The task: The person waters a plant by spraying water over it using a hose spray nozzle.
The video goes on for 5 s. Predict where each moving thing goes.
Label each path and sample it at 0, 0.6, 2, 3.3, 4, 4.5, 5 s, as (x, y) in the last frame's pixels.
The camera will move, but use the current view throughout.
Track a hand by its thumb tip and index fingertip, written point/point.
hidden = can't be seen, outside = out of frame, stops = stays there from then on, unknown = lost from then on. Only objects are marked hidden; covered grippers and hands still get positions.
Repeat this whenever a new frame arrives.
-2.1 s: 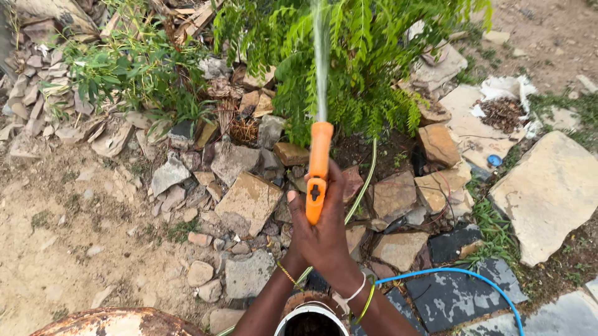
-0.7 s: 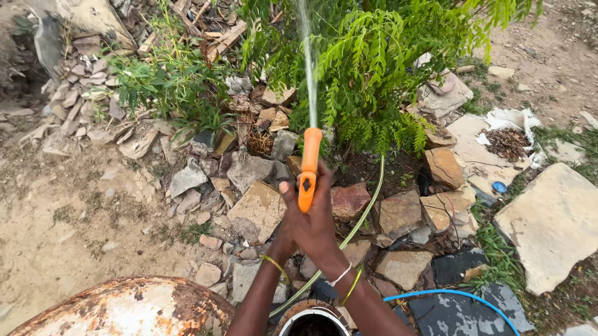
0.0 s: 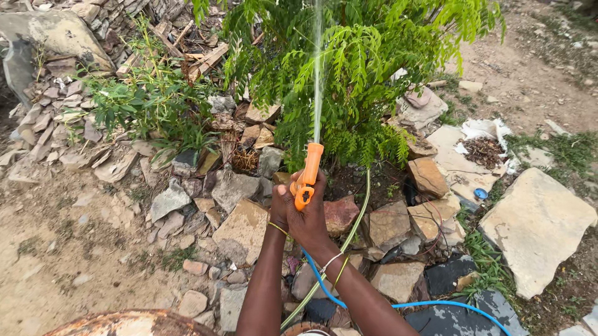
orange spray nozzle with blue hose: (307, 177) (298, 176) (351, 206) (335, 210) (289, 243) (309, 230) (316, 224)
left hand: (304, 186)/(310, 181) (282, 190)/(302, 183) (346, 249)/(350, 242) (334, 253)/(333, 237) (304, 262)/(307, 254) (297, 258)/(305, 264) (308, 264)/(309, 264)
right hand: (282, 191)/(305, 167) (277, 190)/(298, 168) (312, 233)/(340, 197) (300, 239)/(331, 214) (259, 273)/(289, 246) (272, 271)/(303, 238) (302, 258)/(311, 228)

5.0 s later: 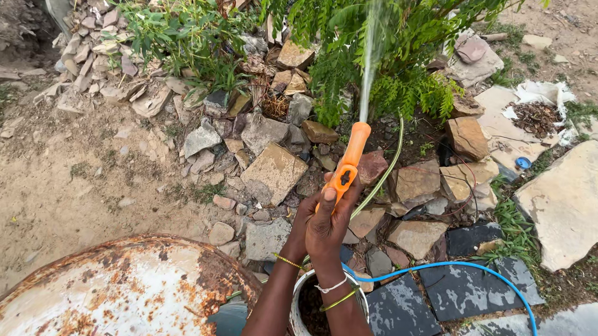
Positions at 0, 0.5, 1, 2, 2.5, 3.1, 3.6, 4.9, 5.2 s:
orange spray nozzle with blue hose: (348, 165) (386, 143) (409, 144) (386, 157) (384, 162) (380, 166) (380, 162) (361, 161) (364, 160)
left hand: (334, 206)/(334, 207) (367, 186)/(371, 169) (386, 175)/(390, 162) (368, 180)/(373, 176) (366, 181)/(372, 171) (365, 188)/(369, 181) (364, 180)/(367, 176) (352, 186)/(348, 188) (355, 185)/(355, 186)
right hand: (332, 191)/(343, 167) (365, 168)/(383, 144) (391, 163)/(411, 135) (360, 177)/(380, 153) (356, 181)/(376, 156) (350, 183)/(370, 165) (351, 179)/(367, 161) (339, 178)/(357, 159) (343, 177)/(373, 152)

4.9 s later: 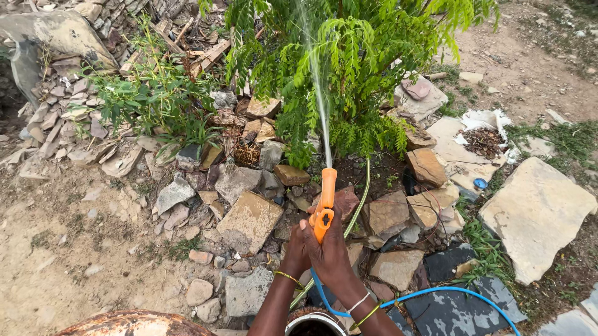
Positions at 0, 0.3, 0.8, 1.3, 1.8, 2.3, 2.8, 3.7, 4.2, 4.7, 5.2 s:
orange spray nozzle with blue hose: (325, 205) (328, 205) (320, 203) (320, 199) (345, 207) (358, 196) (334, 168) (333, 171) (333, 170) (332, 164) (334, 162)
left hand: (321, 229)/(319, 231) (323, 229)/(324, 230) (321, 229)/(324, 227) (323, 227)/(325, 223) (332, 232)/(339, 226) (345, 226)/(352, 216) (332, 215)/(334, 203) (330, 218)/(334, 210) (329, 218)/(332, 209) (327, 215)/(332, 206) (332, 215)/(335, 205)
right hand: (304, 226)/(319, 205) (307, 225)/(333, 197) (299, 222)/(314, 202) (303, 217)/(316, 196) (328, 227)/(345, 201) (342, 208)/(358, 190) (315, 183)/(334, 159) (309, 191)/(332, 161) (308, 189)/(332, 160) (310, 183)/(333, 156) (313, 182)/(336, 154)

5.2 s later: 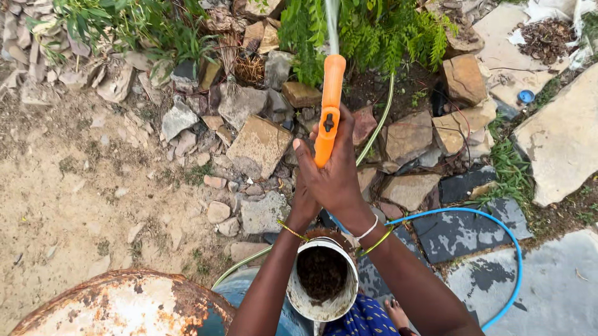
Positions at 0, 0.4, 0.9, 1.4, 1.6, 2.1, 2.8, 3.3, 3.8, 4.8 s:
orange spray nozzle with blue hose: (330, 110) (328, 122) (336, 129) (348, 129) (350, 128) (363, 108) (333, 141) (367, 138) (368, 133) (479, 121)
left hand: (327, 172)/(333, 158) (328, 171)/(332, 161) (329, 173)/(337, 165) (333, 173)/(344, 169) (336, 174)/(345, 161) (337, 164)/(344, 146) (330, 174)/(334, 151) (344, 182)/(352, 161) (347, 185)/(354, 162) (455, 176)/(448, 146)
right hand: (298, 145)/(329, 105) (294, 155)/(325, 116) (299, 160)/(323, 119) (310, 161)/(335, 125) (310, 158)/(335, 121) (318, 142)/(348, 103) (294, 173)/(324, 130) (327, 160)/(356, 127) (335, 162)/(359, 122) (451, 159)/(474, 117)

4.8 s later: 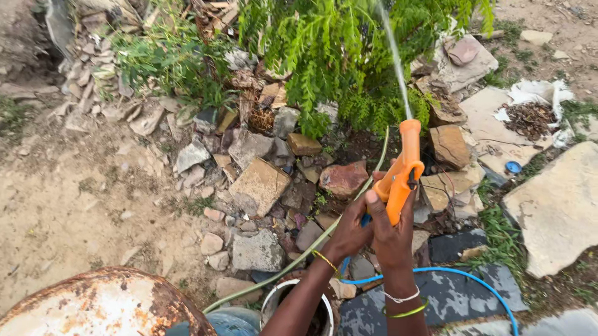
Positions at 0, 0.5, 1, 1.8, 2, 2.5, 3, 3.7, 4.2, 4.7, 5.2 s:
orange spray nozzle with blue hose: (403, 171) (426, 173) (416, 140) (411, 151) (410, 148) (408, 141) (399, 137) (418, 135) (405, 131) (419, 137) (459, 112)
left hand: (387, 214)/(388, 190) (403, 218)/(398, 185) (399, 190)/(388, 162) (395, 196)/(392, 173) (393, 189)/(388, 166) (389, 183)/(385, 161) (384, 179)/(379, 160) (387, 176)/(380, 149) (390, 174)/(385, 153) (396, 197)/(388, 154) (423, 188)/(410, 137)
right hand: (374, 196)/(396, 167) (394, 195)/(422, 168) (395, 171)/(408, 145) (388, 182)/(405, 153) (384, 179)/(403, 149) (381, 172)/(399, 143) (369, 171)/(388, 138) (384, 167)/(411, 133) (376, 166)/(397, 134) (382, 165)/(407, 126) (410, 152)/(443, 101)

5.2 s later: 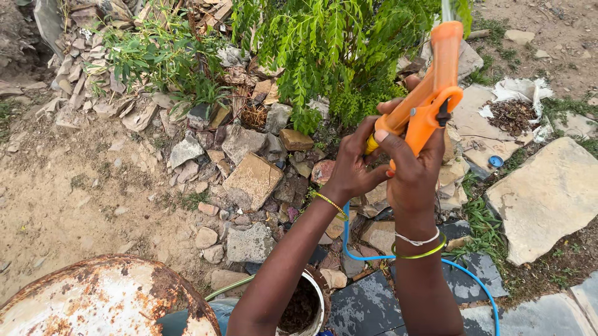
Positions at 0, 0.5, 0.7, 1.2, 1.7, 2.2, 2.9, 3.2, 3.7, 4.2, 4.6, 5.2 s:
orange spray nozzle with blue hose: (429, 96) (418, 112) (412, 116) (420, 132) (442, 142) (472, 155) (444, 173) (438, 169) (434, 167) (408, 163) (361, 175) (354, 178)
left hand: (398, 169)/(388, 124) (399, 181)/(384, 143) (399, 182)/(386, 147) (408, 188)/(397, 158) (418, 200)/(408, 158) (431, 210)/(423, 161) (423, 223)/(413, 192) (418, 221)/(409, 189) (414, 219)/(401, 184) (399, 214)/(389, 186) (360, 222)/(350, 194) (346, 222)/(344, 201)
right hand: (385, 134)/(414, 86) (392, 163)/(406, 101) (392, 160)/(401, 104) (400, 170)/(412, 121) (412, 182)/(431, 128) (431, 194)/(461, 136) (417, 203)/(439, 161) (412, 207)/(431, 161) (406, 215)/(419, 158) (389, 202)/(398, 158) (345, 197)/(348, 167) (332, 196)/(344, 170)

